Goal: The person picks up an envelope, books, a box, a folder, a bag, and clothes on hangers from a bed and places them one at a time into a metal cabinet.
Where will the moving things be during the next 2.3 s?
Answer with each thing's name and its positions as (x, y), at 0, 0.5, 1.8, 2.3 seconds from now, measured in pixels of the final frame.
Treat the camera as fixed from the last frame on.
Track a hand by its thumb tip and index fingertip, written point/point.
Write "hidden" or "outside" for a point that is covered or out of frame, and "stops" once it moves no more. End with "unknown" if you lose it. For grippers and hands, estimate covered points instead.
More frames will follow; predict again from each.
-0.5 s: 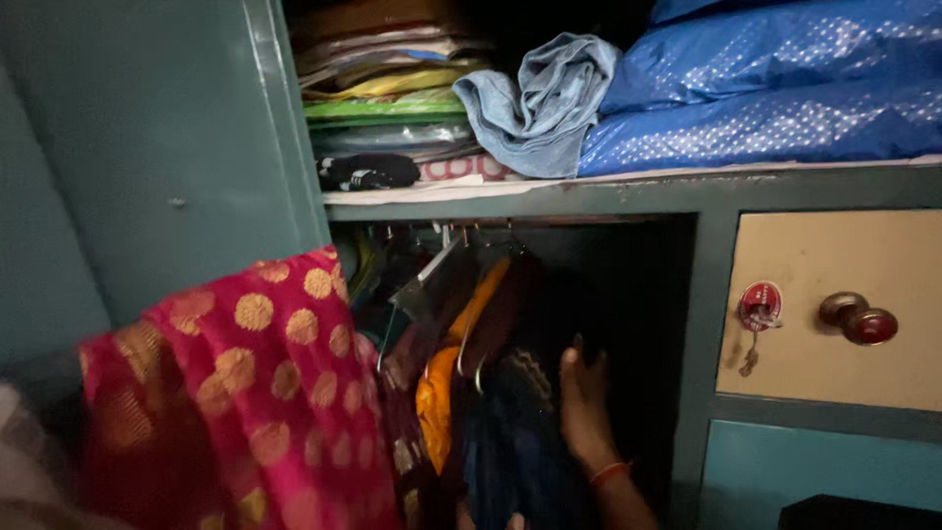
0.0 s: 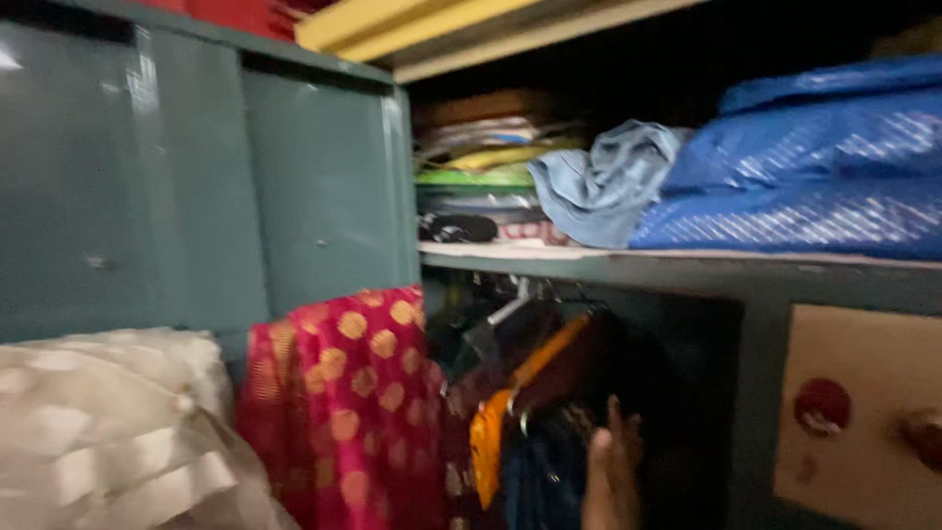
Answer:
right hand: (599, 424)/(611, 400) outside/(497, 481) unknown

